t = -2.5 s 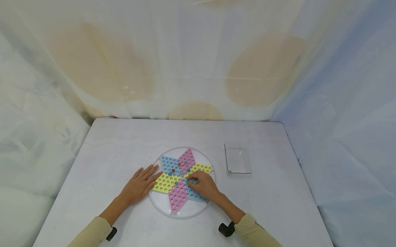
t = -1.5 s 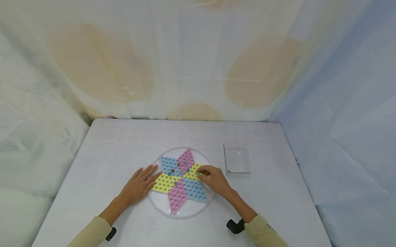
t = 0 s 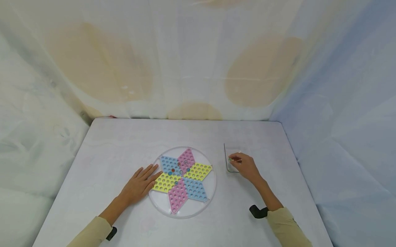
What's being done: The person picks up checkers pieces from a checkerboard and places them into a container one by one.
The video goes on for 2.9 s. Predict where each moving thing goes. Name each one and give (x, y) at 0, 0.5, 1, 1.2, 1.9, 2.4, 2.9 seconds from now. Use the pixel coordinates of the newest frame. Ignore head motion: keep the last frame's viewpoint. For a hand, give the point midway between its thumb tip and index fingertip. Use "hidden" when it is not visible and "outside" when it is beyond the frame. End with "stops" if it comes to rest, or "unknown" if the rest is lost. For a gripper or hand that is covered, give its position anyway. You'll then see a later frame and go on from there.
right hand: (233, 161) (232, 164) (231, 165) (232, 166) (231, 166) (231, 159) (226, 156)

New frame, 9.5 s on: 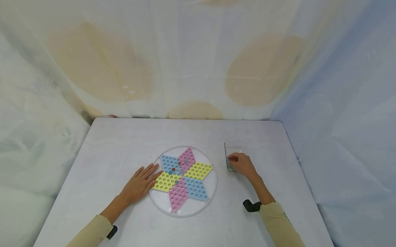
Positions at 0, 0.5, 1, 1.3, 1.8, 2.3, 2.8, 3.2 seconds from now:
right hand: (231, 161) (231, 161) (231, 162) (231, 162) (231, 162) (231, 156) (221, 155) (209, 161)

